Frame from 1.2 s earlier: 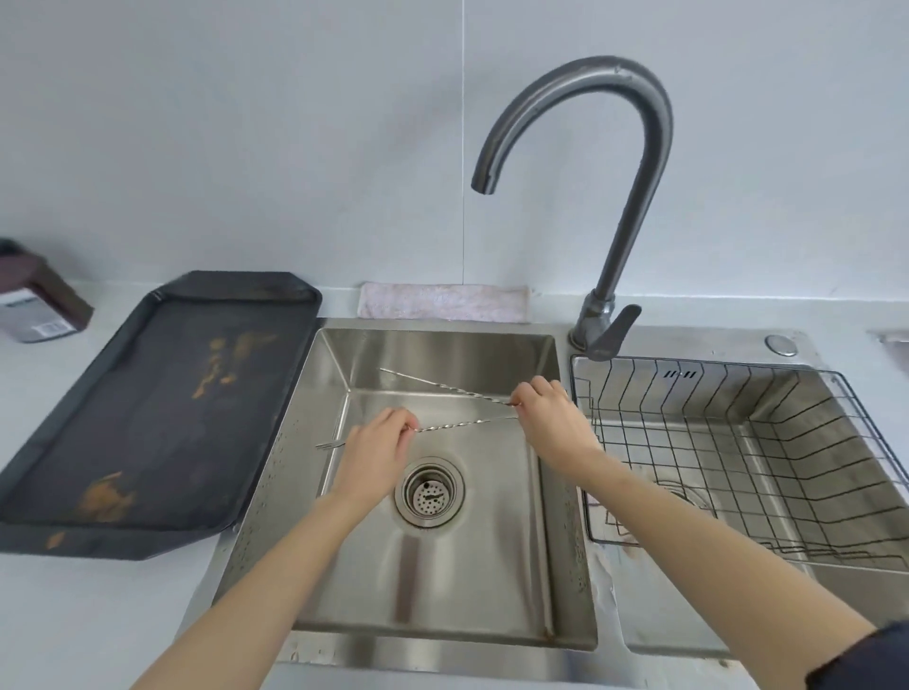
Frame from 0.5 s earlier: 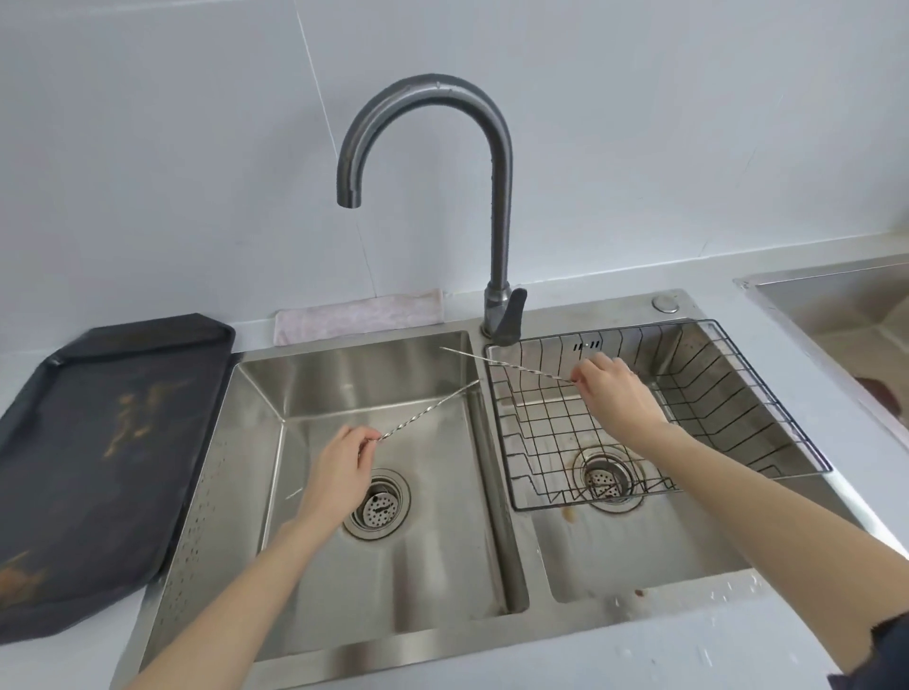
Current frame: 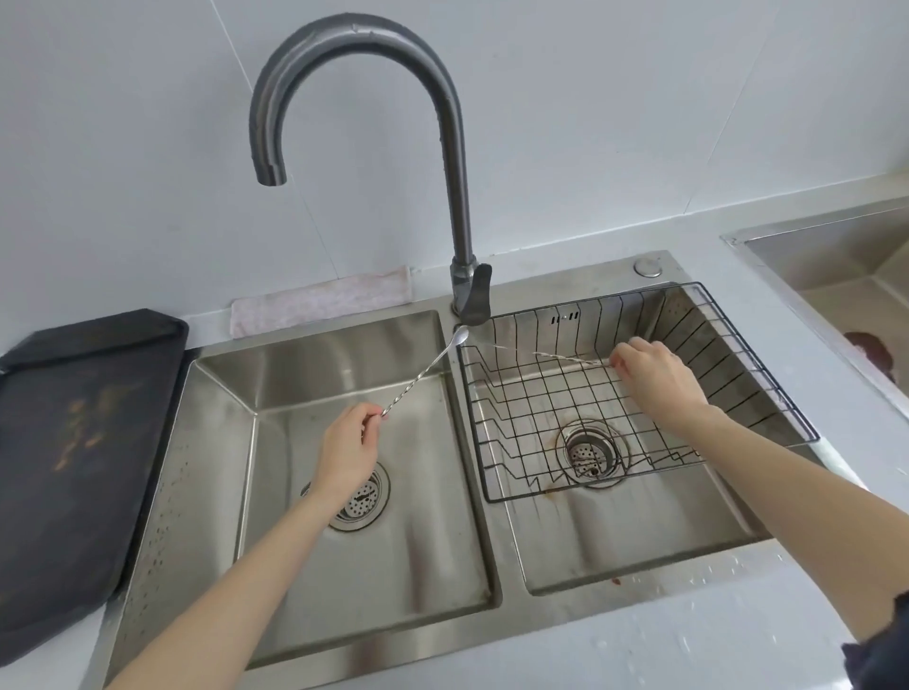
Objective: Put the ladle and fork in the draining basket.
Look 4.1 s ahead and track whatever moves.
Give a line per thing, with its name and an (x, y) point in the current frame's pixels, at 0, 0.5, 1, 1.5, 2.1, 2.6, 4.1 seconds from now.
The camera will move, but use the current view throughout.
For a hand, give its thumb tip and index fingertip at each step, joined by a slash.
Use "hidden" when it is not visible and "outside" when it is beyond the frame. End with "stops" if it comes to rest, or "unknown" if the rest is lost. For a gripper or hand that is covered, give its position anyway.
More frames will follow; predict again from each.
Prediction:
twisted metal bar spoon with fork end: (585, 361) (591, 380) (562, 394) (574, 391) stops
twisted metal bar spoon with fork end: (386, 410) (394, 417) (393, 423) (394, 424) (415, 420) (467, 397) (597, 421)
left hand: (370, 414)/(379, 412) (381, 420)/(391, 419) (379, 427)/(389, 425) (381, 428)/(391, 426) (400, 423)/(408, 418) (436, 405)/(448, 391) (523, 448)/(485, 392)
right hand: (625, 361)/(619, 362) (620, 372)/(610, 373) (607, 389)/(593, 387) (587, 368)/(571, 364) (476, 420)/(456, 410) (505, 397)/(509, 396) (620, 417)/(619, 423)

